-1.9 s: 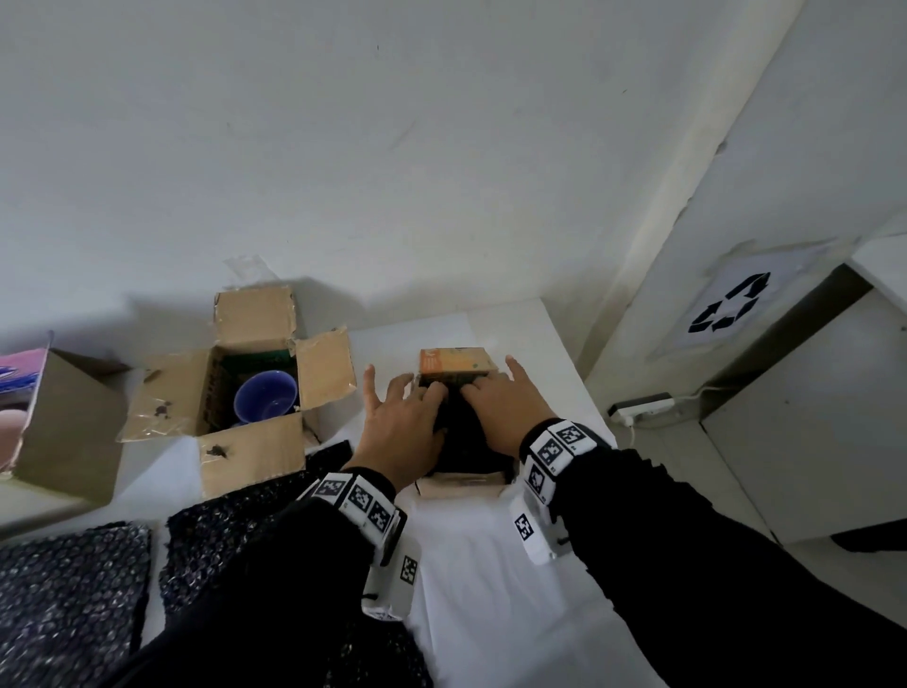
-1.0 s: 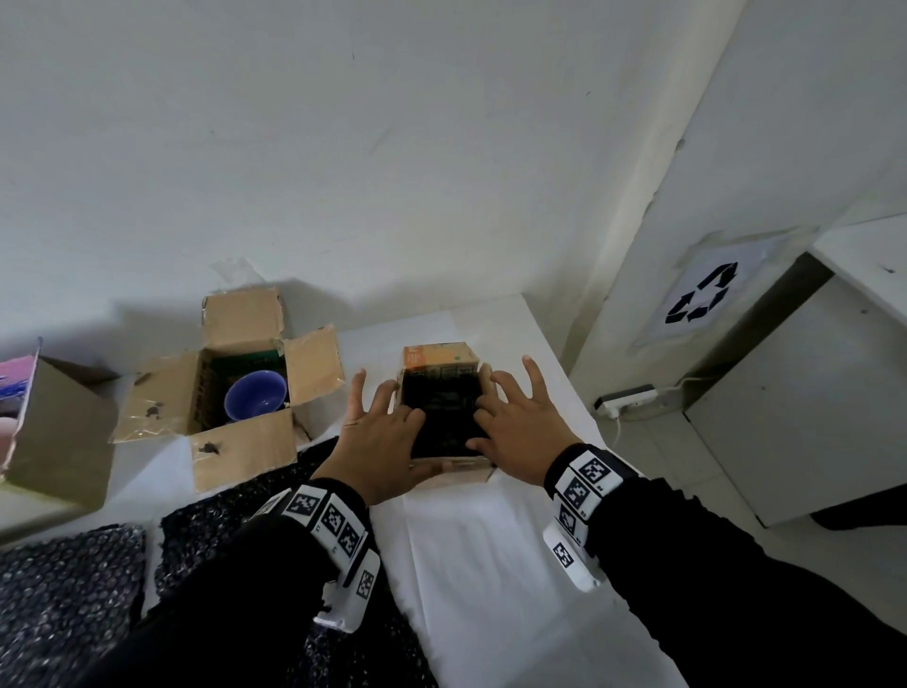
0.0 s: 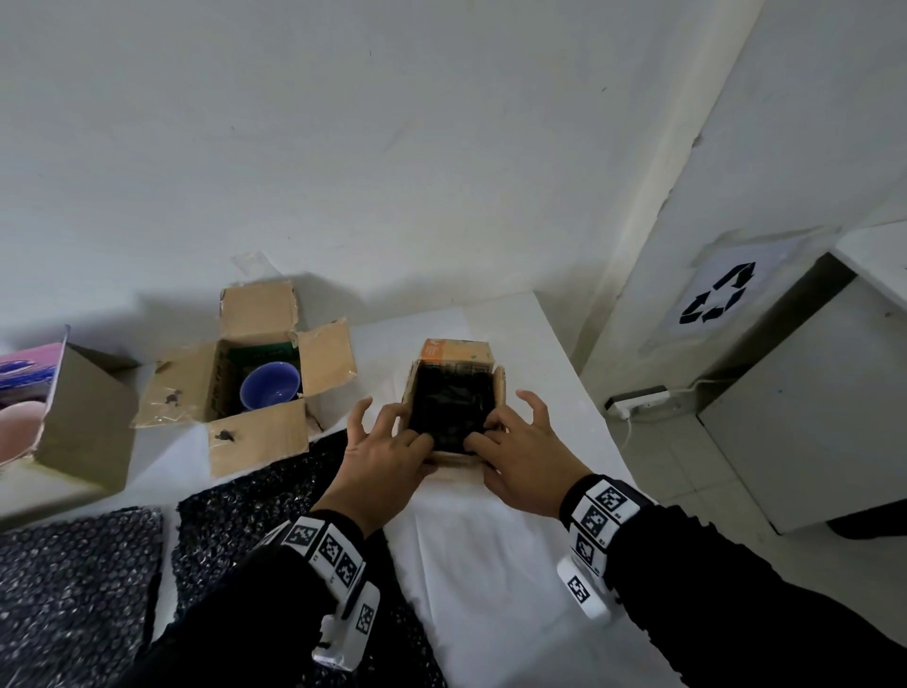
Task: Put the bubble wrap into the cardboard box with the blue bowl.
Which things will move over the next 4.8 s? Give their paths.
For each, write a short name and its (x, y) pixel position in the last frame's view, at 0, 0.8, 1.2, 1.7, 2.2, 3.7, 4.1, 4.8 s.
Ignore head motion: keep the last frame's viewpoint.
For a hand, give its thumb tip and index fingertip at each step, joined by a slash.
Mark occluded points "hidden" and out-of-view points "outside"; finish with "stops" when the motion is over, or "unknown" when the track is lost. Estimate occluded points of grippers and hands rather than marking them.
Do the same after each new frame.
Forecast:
small brown cardboard box with a hinged lid: (453, 407) (453, 407) (452, 407) (450, 403) (455, 422) (477, 395) stops
left hand: (425, 474)/(416, 457) (441, 437)/(425, 411) (440, 431)/(424, 380) (402, 370)/(385, 348) (426, 403)/(420, 392) (496, 433)/(445, 395) (492, 442)/(445, 399) (455, 450)/(427, 394)
right hand: (489, 466)/(481, 455) (474, 400)/(471, 393) (479, 362)/(478, 351) (452, 321)/(455, 326) (496, 377)/(494, 397) (531, 448)/(549, 437) (489, 431)/(520, 393) (512, 432)/(529, 407)

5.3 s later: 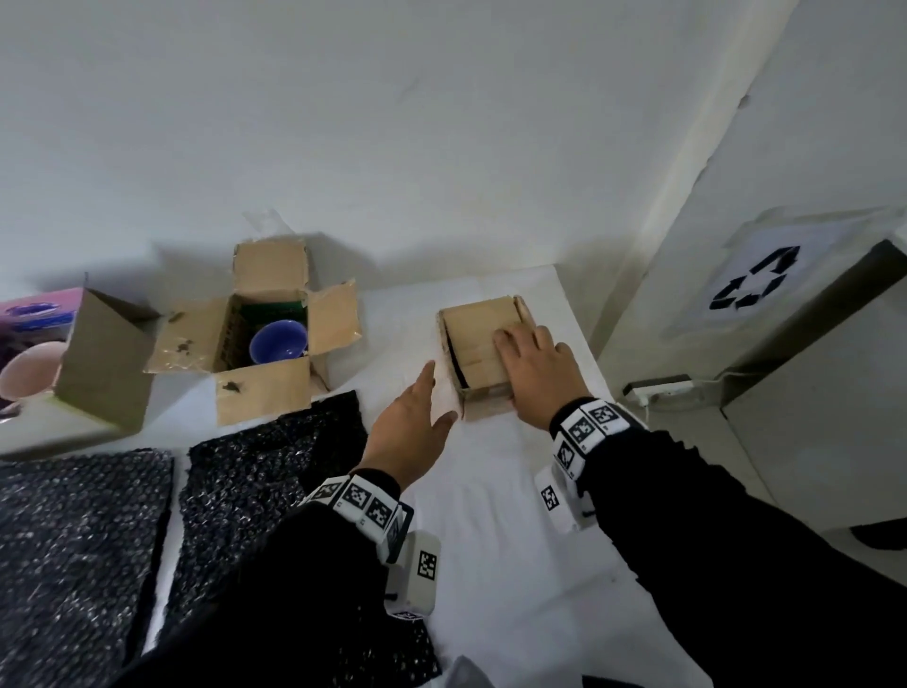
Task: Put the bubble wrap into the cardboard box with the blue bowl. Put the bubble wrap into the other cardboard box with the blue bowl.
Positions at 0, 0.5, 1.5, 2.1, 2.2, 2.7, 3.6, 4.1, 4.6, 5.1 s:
black bubble wrap sheet: (276, 518) (276, 518) (264, 453) (272, 304) (262, 330) (273, 339) hidden hidden hidden hidden
black bubble wrap sheet: hidden hidden hidden (275, 515) (275, 515) (275, 515) (272, 527) (269, 453) (254, 444) (216, 452)
left hand: (452, 411)/(429, 360) (300, 455)/(290, 441) (179, 359)/(186, 349) (210, 348)/(215, 323) (225, 358)/(222, 323) (222, 362)/(223, 333) (214, 449)/(214, 410) (194, 436)/(196, 414) (209, 447)/(215, 420) (162, 396)/(207, 401)
right hand: (518, 388)/(502, 335) (439, 410)/(449, 372) (260, 395)/(275, 394) (264, 281)/(258, 281) (248, 292)/(250, 291) (243, 332)/(264, 334) (267, 460)/(278, 457) (308, 369)/(287, 361) (249, 348)/(236, 346) (180, 421)/(208, 428)

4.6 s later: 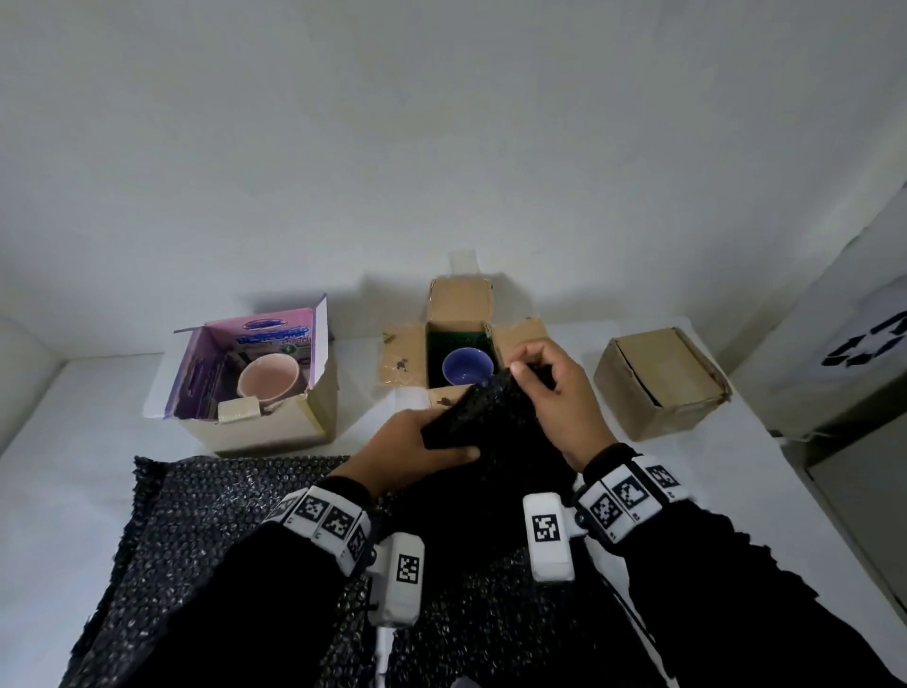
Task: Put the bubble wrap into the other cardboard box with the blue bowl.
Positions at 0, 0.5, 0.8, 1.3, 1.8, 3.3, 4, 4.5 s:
black bubble wrap sheet: (489, 454) (460, 455) (468, 358) (443, 335) (450, 344) (442, 354) (442, 356) (436, 345)
left hand: (473, 450)/(464, 429) (460, 400)/(481, 409) (439, 328)/(436, 311) (430, 336)/(436, 333) (433, 350)/(429, 354) (461, 407)/(437, 396) (454, 413)/(433, 391) (452, 396)/(428, 394)
right hand: (515, 366)/(509, 363) (469, 424)/(463, 435) (491, 341)/(501, 334) (440, 368)/(441, 361) (446, 376)/(441, 371) (453, 348)/(434, 343) (448, 370)/(437, 353) (471, 354)/(452, 344)

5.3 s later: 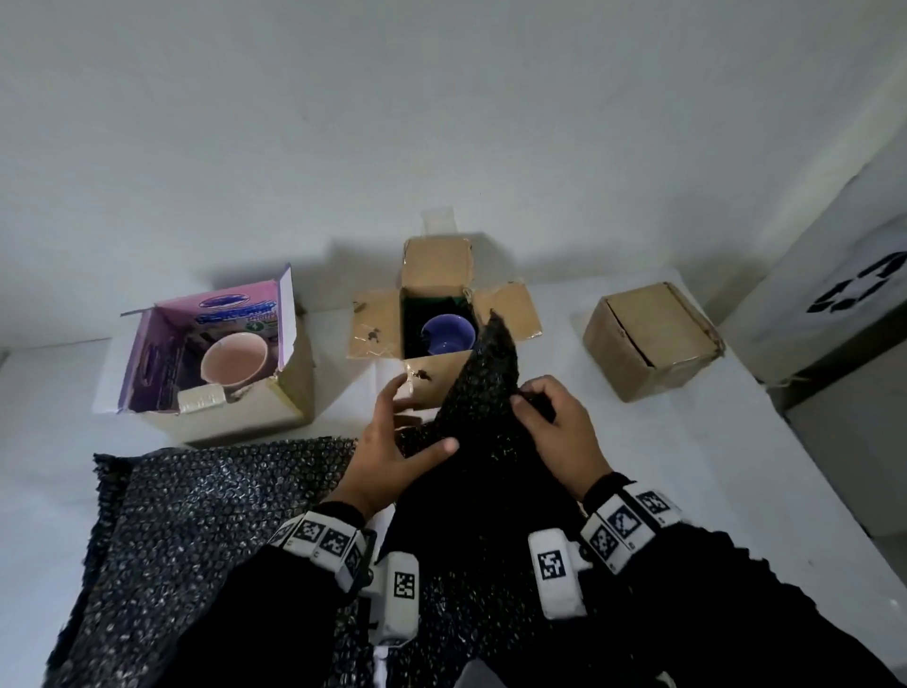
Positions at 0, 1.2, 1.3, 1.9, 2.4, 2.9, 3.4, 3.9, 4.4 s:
black bubble wrap sheet: (478, 447) (456, 262) (454, 243) (429, 281) (432, 287) (431, 295) stops
left hand: (452, 440)/(417, 378) (412, 267)/(426, 256) (411, 273)/(431, 254) (419, 318)/(427, 304) (416, 316)/(416, 314) (428, 332)/(415, 330) (413, 338)/(419, 321) (424, 325)/(413, 310) (431, 319)/(417, 315)
right hand: (513, 399)/(519, 403) (505, 270)/(500, 261) (500, 274)/(497, 254) (459, 312)/(454, 312) (469, 312)/(461, 300) (449, 315)/(468, 316) (475, 305)/(477, 318) (472, 314)/(470, 310) (466, 322)/(458, 315)

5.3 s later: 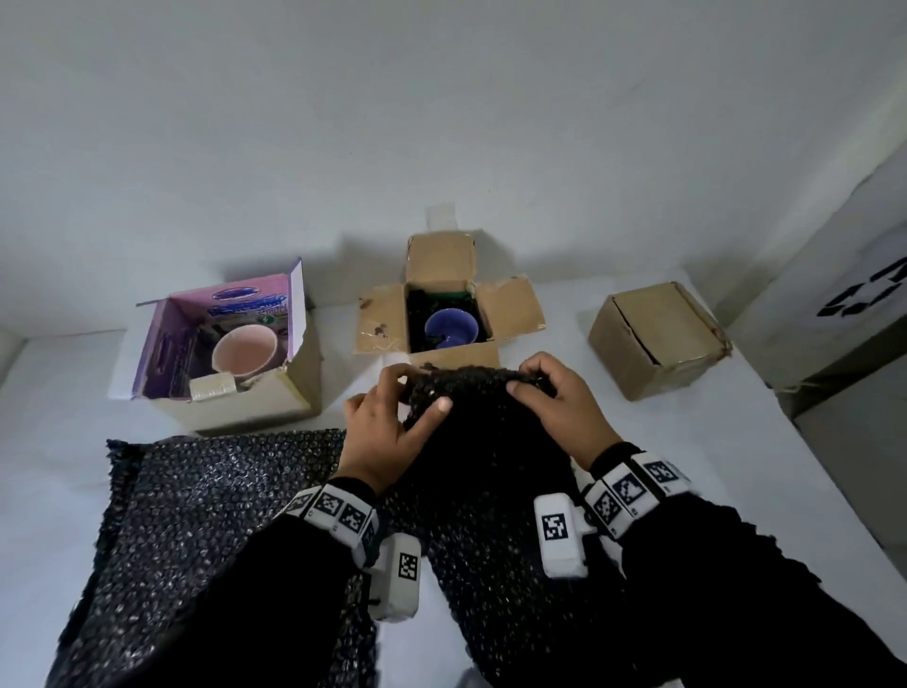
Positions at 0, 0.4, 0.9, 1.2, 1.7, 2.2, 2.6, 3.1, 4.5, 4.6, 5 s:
black bubble wrap sheet: (482, 461) (463, 435) (462, 394) (460, 351) (431, 273) (445, 317) (448, 328) (449, 333) (447, 346) stops
left hand: (446, 399)/(419, 377) (421, 401)/(433, 388) (431, 366)/(437, 361) (417, 339)/(416, 345) (420, 300)/(425, 292) (429, 341)/(439, 298) (425, 332)/(432, 321) (454, 360)/(424, 367) (421, 355)/(424, 356) stops
right hand: (508, 383)/(522, 388) (522, 366)/(525, 297) (464, 397)/(453, 343) (498, 312)/(480, 307) (488, 273)/(478, 257) (477, 329)/(465, 331) (470, 332)/(448, 319) (473, 326)/(469, 326) (475, 339)/(481, 352) (472, 340)/(467, 338) (475, 349)/(453, 340)

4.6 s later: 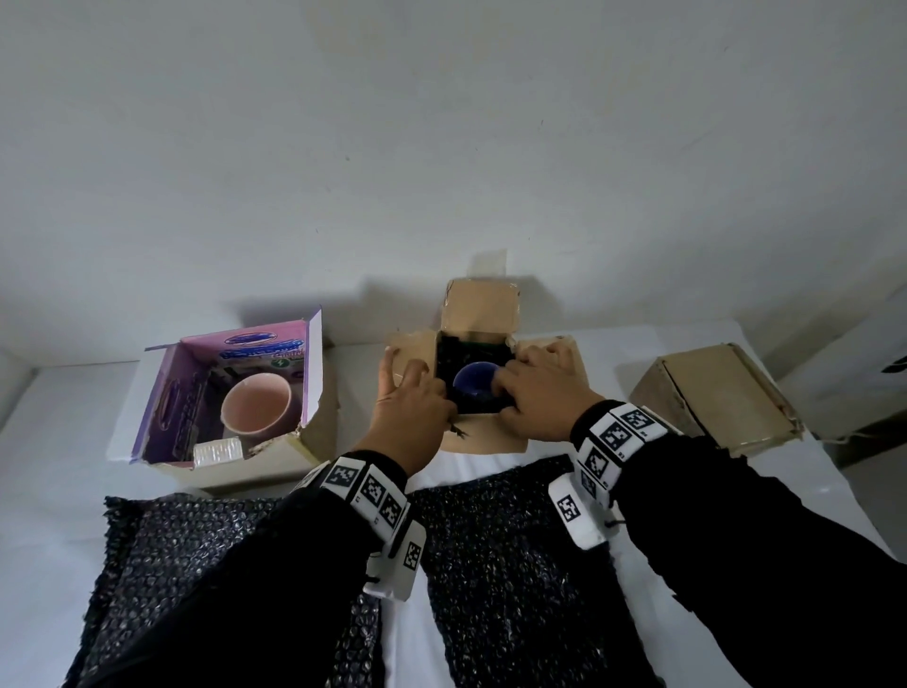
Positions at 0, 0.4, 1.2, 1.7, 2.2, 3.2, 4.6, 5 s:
black bubble wrap sheet: (522, 575) (522, 575) (522, 575) (522, 575) (531, 585) (512, 521) (491, 349) (507, 344)
left hand: (444, 416)/(446, 416) (439, 415)/(443, 414) (424, 420)/(435, 419) (420, 424)/(438, 415) (443, 443)/(455, 395) (486, 517)/(477, 513) (476, 394)/(461, 409) (477, 346)/(476, 352)
right hand: (505, 406)/(498, 398) (507, 414)/(482, 402) (515, 416)/(496, 408) (524, 417)/(495, 398) (533, 547)/(540, 482) (523, 577)/(537, 495) (559, 345)/(580, 341) (527, 352)/(550, 340)

